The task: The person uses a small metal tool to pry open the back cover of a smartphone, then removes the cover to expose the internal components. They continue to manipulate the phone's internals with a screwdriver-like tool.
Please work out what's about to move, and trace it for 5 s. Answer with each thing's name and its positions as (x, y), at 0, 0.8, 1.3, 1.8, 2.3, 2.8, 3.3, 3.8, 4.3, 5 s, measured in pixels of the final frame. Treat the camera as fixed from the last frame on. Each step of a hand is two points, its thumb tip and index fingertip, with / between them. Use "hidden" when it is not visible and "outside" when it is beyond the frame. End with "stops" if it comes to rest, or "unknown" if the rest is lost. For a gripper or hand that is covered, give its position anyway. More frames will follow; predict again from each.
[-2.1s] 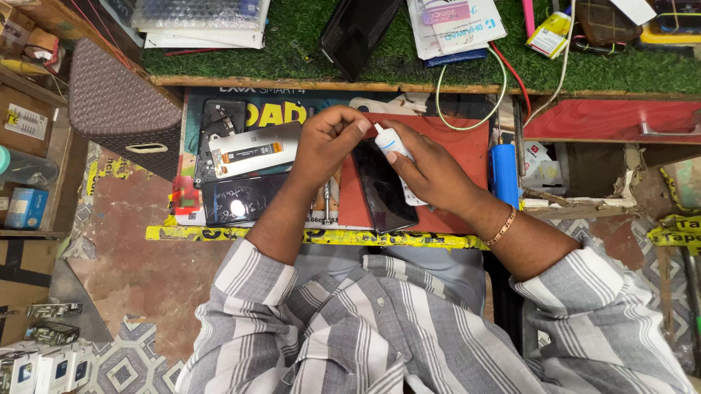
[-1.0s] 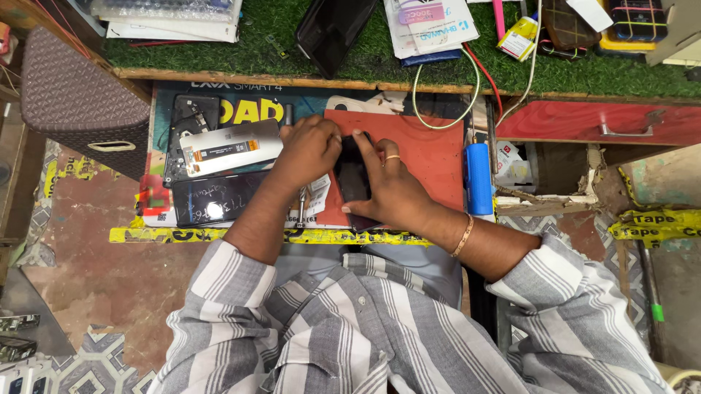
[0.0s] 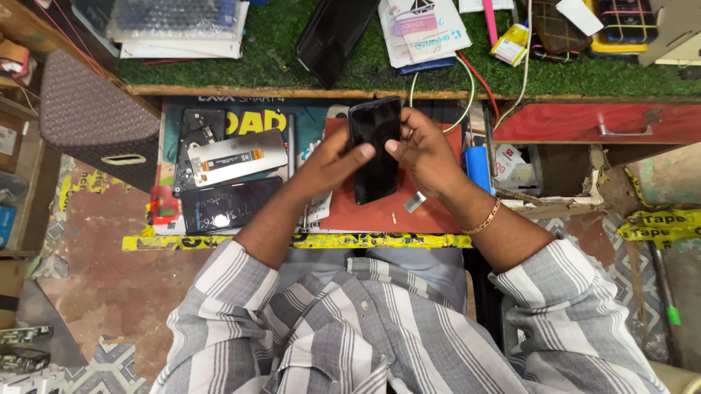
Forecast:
blue smartphone with black screen: (375, 150) (376, 147) (375, 147) (374, 148) (379, 142) (386, 153) (377, 145) (356, 158) (365, 157) (367, 134)
left hand: (369, 149)/(378, 128) (374, 148)/(387, 133) (374, 146)/(392, 131) (374, 142)/(392, 130) (353, 131)/(396, 130) (383, 165)/(386, 104) (394, 174)/(372, 95) (357, 119)/(371, 98) (337, 109)/(389, 140) (350, 115)/(358, 118)
right hand: (385, 144)/(381, 121) (384, 145)/(407, 94) (384, 145)/(405, 95) (386, 145)/(407, 94) (387, 140)/(406, 95) (393, 138)/(397, 106) (401, 149)/(392, 127) (381, 158)/(382, 110) (394, 146)/(402, 132) (388, 145)/(372, 138)

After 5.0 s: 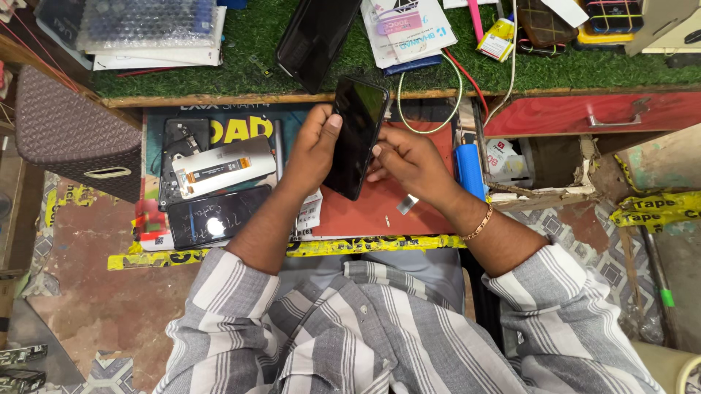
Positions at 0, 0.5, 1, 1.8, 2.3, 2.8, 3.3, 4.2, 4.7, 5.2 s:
blue smartphone with black screen: (355, 138) (360, 146) (360, 147) (359, 143) (358, 143) (354, 156) (352, 169) (367, 163) (375, 163) (379, 166)
small flat metal blade: (407, 204) (407, 204) (407, 204) (407, 204) (407, 204) (410, 213) (424, 167) (418, 154) (402, 158) (408, 157)
left hand: (337, 117)/(346, 120) (383, 163)/(350, 108) (384, 165)/(351, 110) (378, 166)/(347, 99) (376, 168)/(347, 107) (358, 145)/(370, 126) (362, 170)/(380, 140) (377, 180)/(386, 141) (342, 186)/(393, 145) (344, 184)/(396, 147)
right hand: (378, 147)/(360, 140) (399, 130)/(386, 104) (401, 131)/(386, 107) (398, 137)/(402, 106) (411, 131)/(399, 115) (415, 218)/(396, 199) (444, 159)/(428, 160) (421, 152)/(425, 144) (411, 154)/(410, 156) (415, 153)/(414, 155)

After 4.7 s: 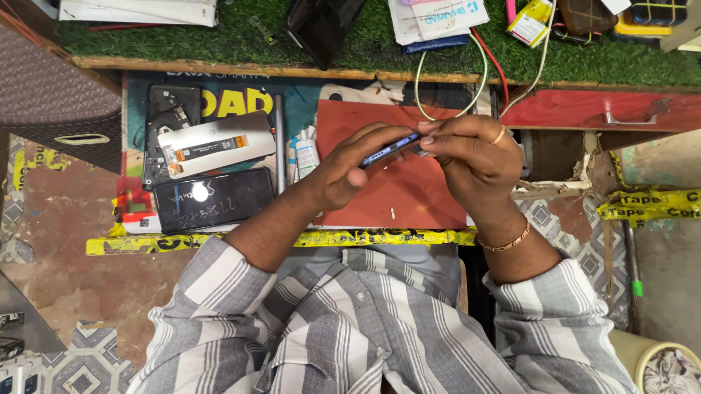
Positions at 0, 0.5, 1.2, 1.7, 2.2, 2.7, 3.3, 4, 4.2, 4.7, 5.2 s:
blue smartphone with black screen: (390, 151) (395, 154) (398, 158) (397, 156) (396, 160) (399, 172) (394, 173) (394, 177) (389, 179) (392, 191) (402, 169)
small flat metal blade: (424, 150) (430, 149) (430, 150) (424, 155) (427, 156) (421, 170) (408, 178) (408, 189) (399, 195) hidden hidden
left hand: (355, 177)/(408, 130) (357, 176)/(411, 133) (367, 186)/(414, 138) (367, 185)/(414, 136) (366, 188)/(412, 136) (377, 197)/(418, 148) (364, 203)/(418, 144) (368, 207)/(419, 148) (365, 206)/(417, 144) (369, 226)/(428, 158) (411, 207)/(434, 134)
right hand: (428, 142)/(429, 146) (432, 141)/(433, 144) (435, 141)/(435, 143) (433, 143)/(428, 147) (429, 141)/(428, 146) (428, 156)/(425, 161) (416, 165)/(414, 168) (415, 173)/(414, 179) (405, 184)/(406, 186) (422, 196)/(414, 195) (421, 169)/(426, 172)

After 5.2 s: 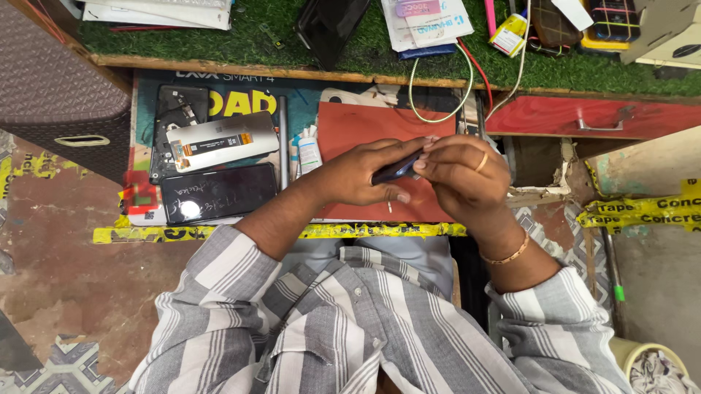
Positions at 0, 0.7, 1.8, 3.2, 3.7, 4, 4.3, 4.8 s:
blue smartphone with black screen: (398, 169) (400, 171) (410, 155) (412, 159) (406, 154) (397, 163) (395, 162) (410, 158)
small flat metal blade: hidden hidden (430, 155) hidden hidden hidden hidden (447, 145)
left hand: (407, 204)/(427, 136) (408, 214)/(428, 145) (420, 206)/(429, 128) (397, 192)/(430, 137) (390, 192)/(425, 133) (390, 193)/(421, 138) (396, 188)/(423, 135) (396, 190)/(426, 139)
right hand: (416, 166)/(422, 167) (438, 172)/(432, 174) (445, 175)/(441, 163) (463, 158)/(449, 150) (449, 152)/(440, 144) (435, 165)/(421, 157) (436, 160)/(419, 154) (458, 144)/(462, 148)

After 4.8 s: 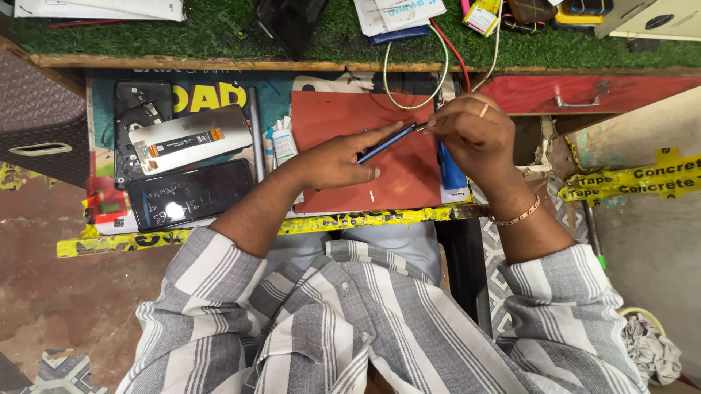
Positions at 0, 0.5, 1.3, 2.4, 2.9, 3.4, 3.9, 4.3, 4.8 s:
small flat metal blade: (422, 127) (417, 134) (420, 133) (419, 133) (414, 134) (413, 132) (412, 132) (409, 131) (402, 135)
right hand: (433, 125)/(437, 128) (434, 128)/(427, 128) (440, 126)/(432, 130) (437, 125)/(426, 127) (429, 128)/(421, 130) (423, 125)/(420, 131) (418, 122)/(416, 127) (418, 123)/(415, 126) (413, 131)/(408, 131)

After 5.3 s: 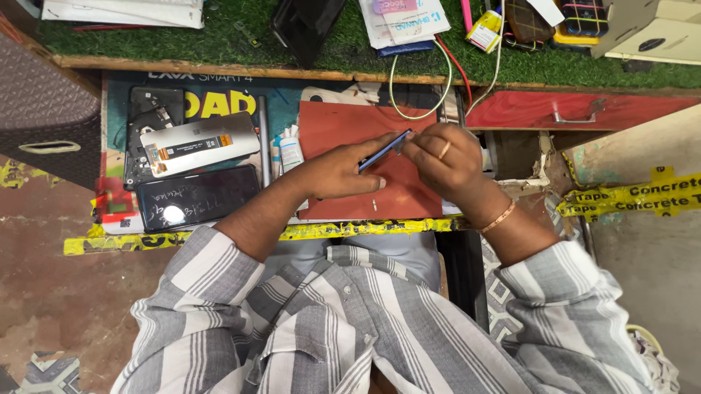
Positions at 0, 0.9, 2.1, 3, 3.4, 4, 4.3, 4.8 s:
blue smartphone with black screen: (384, 151) (385, 153) (383, 156) (378, 120) (363, 172) (374, 176) (377, 170) (376, 190)
left hand: (384, 186)/(406, 125) (381, 190)/(396, 133) (379, 187)/(403, 128) (390, 176)/(371, 90) (352, 174)/(359, 138) (387, 158)/(391, 150) (385, 165)/(395, 146) (388, 200)/(394, 189)
right hand: (409, 146)/(403, 144) (404, 162)/(390, 153) (408, 155)/(407, 157) (369, 148)/(394, 92) (370, 205)/(374, 130) (378, 205)/(373, 129) (379, 203)/(385, 122) (376, 208)/(378, 147)

